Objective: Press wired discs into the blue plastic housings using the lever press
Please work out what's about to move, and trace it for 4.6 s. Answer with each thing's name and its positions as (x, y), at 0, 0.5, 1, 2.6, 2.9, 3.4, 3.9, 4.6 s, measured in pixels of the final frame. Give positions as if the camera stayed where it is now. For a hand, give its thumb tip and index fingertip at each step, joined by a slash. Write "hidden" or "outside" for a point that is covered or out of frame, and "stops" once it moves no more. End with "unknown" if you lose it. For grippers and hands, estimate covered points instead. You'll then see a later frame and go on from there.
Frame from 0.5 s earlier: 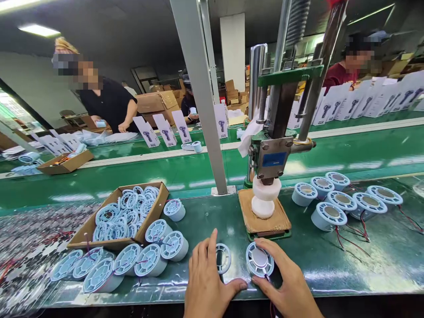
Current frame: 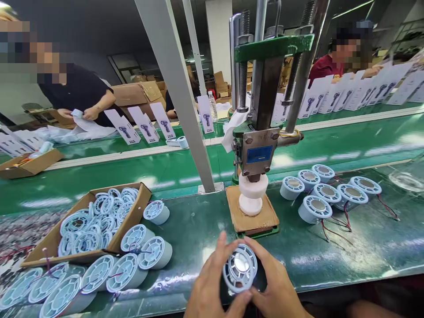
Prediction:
blue plastic ring cover: (240, 268) (245, 256) (236, 198) (245, 223) (259, 210) hidden hidden hidden
blue housing with wired metal disc: (242, 269) (247, 259) (237, 204) (245, 231) (259, 215) hidden hidden hidden
press lever with red knob: (305, 64) (305, 64) (306, 38) (306, 49) (306, 49) hidden hidden hidden
empty blue plastic housing: (155, 254) (155, 254) (155, 254) (155, 254) (155, 254) (155, 254) (155, 254) (179, 262)
left hand: (235, 285)/(224, 235) (243, 273)/(228, 233) (240, 208)/(232, 188) (190, 268)/(187, 236) (172, 277)/(166, 246) (173, 295)/(169, 248) outside outside

